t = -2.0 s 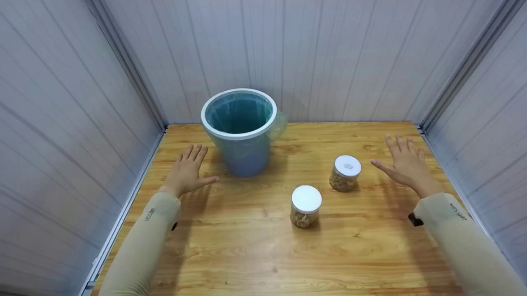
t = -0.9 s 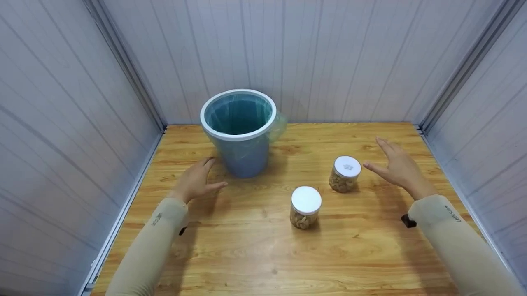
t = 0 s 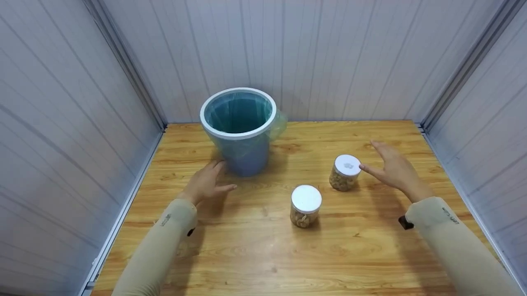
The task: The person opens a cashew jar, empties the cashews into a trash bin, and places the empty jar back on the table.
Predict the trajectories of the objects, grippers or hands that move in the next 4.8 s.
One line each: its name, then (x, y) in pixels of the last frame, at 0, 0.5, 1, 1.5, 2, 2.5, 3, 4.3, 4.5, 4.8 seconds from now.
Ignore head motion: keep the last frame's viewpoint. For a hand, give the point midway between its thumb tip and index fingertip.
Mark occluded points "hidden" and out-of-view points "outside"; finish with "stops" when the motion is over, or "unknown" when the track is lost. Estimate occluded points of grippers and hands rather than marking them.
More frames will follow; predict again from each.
left hand: (229, 172) (235, 172) (238, 174) (243, 177) (247, 178) (251, 179) (253, 181) (262, 182) (264, 182) (267, 182)
right hand: (363, 152) (359, 152) (355, 153) (351, 156) (350, 159) (345, 161) (341, 164) (334, 174) (333, 176) (331, 180)

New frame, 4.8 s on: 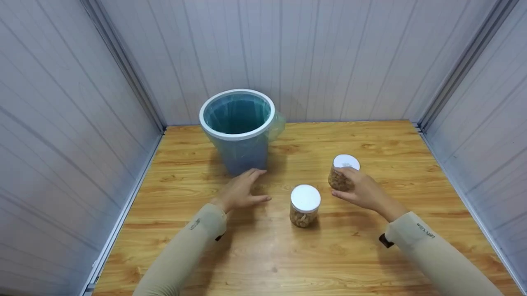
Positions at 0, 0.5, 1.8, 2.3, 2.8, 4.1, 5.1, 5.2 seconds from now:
clear cashew jar: (304, 212) (304, 212) (304, 212) (304, 212) (304, 212) (306, 208) (312, 193) (312, 193)
white jar lid: (306, 197) (306, 197) (306, 197) (306, 197) (306, 197) (305, 193) (302, 184) (301, 184)
left hand: (266, 182) (271, 182) (286, 185) (291, 186) (294, 188) (297, 192) (300, 180) (302, 179)
right hand: (329, 180) (326, 187) (316, 199) (312, 201) (308, 203) (304, 199) (307, 190) (307, 190)

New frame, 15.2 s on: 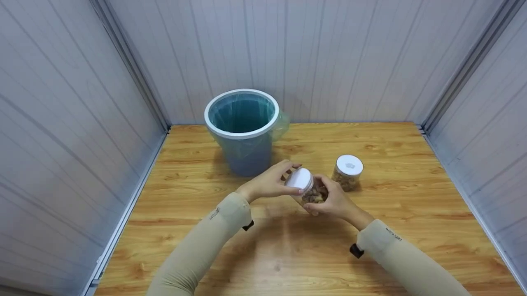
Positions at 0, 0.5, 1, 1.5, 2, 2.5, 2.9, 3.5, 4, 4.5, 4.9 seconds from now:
white jar lid: (299, 181) (299, 182) (297, 182) (293, 180) (284, 180) (275, 181) (266, 185) (254, 191) (248, 197) (247, 202) (248, 206)
left hand: (300, 177) (302, 182) (301, 182) (298, 178) (288, 179) (279, 181) (270, 186) (258, 191) (251, 197) (248, 202) (248, 205)

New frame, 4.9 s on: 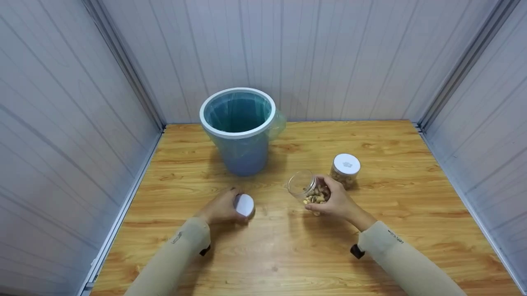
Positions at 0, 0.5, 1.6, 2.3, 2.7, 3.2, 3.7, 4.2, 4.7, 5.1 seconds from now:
left hand: (244, 205) (245, 207) (245, 198) (240, 192) (235, 188) (230, 182) (226, 177) (220, 170) (216, 161) (212, 156)

